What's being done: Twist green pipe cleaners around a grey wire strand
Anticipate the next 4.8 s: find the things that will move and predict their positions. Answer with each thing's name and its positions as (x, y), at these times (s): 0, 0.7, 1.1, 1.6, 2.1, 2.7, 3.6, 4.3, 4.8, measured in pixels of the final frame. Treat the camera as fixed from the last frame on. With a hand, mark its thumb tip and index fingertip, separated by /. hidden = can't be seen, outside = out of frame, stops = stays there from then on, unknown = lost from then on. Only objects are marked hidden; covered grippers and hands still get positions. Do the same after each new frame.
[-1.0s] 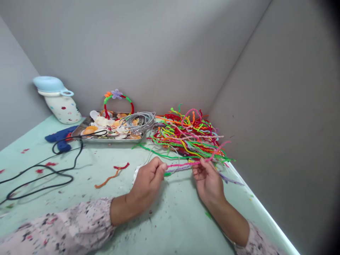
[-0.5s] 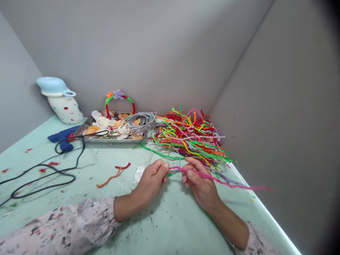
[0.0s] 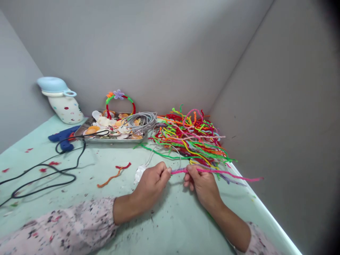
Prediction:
pink pipe cleaner: (207, 171) (206, 168) (198, 159) (196, 161) (196, 164) (194, 168) (194, 169) (191, 169) (191, 175)
left hand: (170, 169)/(163, 180) (177, 179)/(170, 191) (177, 179)/(170, 194) (179, 186)/(174, 197) (179, 180)/(174, 192) (175, 192)/(171, 199) (177, 175)/(182, 191) (178, 186)/(182, 195) (176, 190)/(175, 195)
right hand: (187, 164)/(186, 177) (184, 167)/(187, 181) (191, 165)/(186, 165) (192, 165)/(189, 169) (193, 165)/(191, 168) (193, 165)/(195, 170) (193, 164)/(193, 169) (193, 165)/(194, 168) (202, 157)/(204, 166)

